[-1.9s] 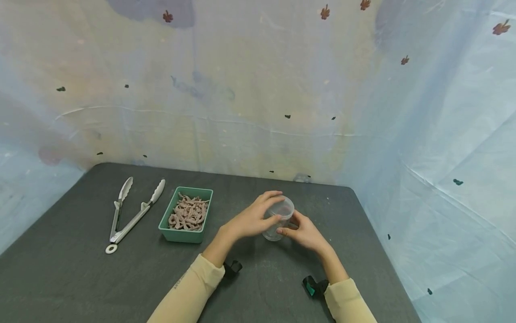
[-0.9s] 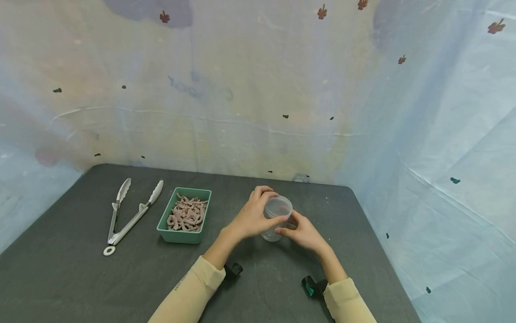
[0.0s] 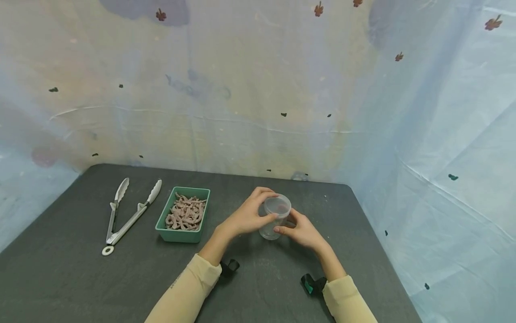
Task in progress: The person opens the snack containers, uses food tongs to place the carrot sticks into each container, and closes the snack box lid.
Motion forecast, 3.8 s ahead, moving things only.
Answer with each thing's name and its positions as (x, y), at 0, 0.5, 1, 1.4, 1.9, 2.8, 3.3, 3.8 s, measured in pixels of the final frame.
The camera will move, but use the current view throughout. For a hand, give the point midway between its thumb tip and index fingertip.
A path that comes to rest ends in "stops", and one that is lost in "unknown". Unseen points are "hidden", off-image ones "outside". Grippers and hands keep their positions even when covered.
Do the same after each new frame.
clear round plastic lid: (277, 205) (277, 204) (269, 192) (252, 185) (248, 198) (246, 216) stops
left hand: (276, 206) (276, 204) (267, 193) (250, 186) (247, 197) (244, 216) (243, 216) (238, 186)

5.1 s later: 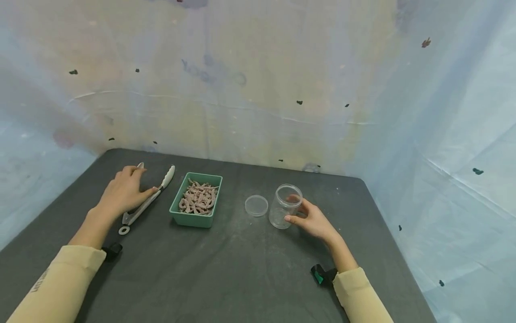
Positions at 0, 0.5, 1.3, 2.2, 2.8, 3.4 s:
metal food tongs with white tips: (142, 197) (142, 197) (140, 190) (134, 180) (135, 165) (149, 177)
left hand: (145, 180) (137, 192) (130, 191) (125, 181) (125, 169) (139, 180)

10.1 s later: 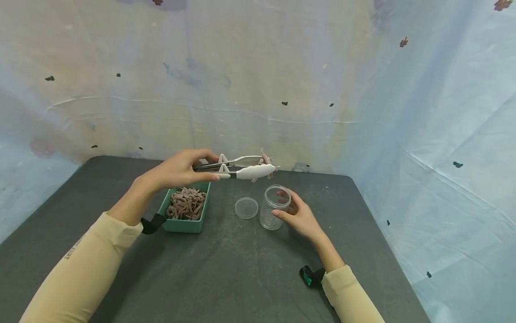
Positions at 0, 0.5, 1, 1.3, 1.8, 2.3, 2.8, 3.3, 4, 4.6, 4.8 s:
metal food tongs with white tips: (226, 168) (244, 176) (246, 182) (246, 186) (245, 189) (244, 190) (233, 186) (205, 181) (166, 182) (149, 190) (147, 194)
bunch of pinkish-brown snack sticks: (265, 165) (284, 172) (283, 181) (283, 186) (281, 190) (271, 222) stops
left hand: (216, 171) (235, 178) (237, 184) (238, 187) (236, 189) (235, 190) (225, 186) (196, 182) (158, 185) (140, 192) (137, 195)

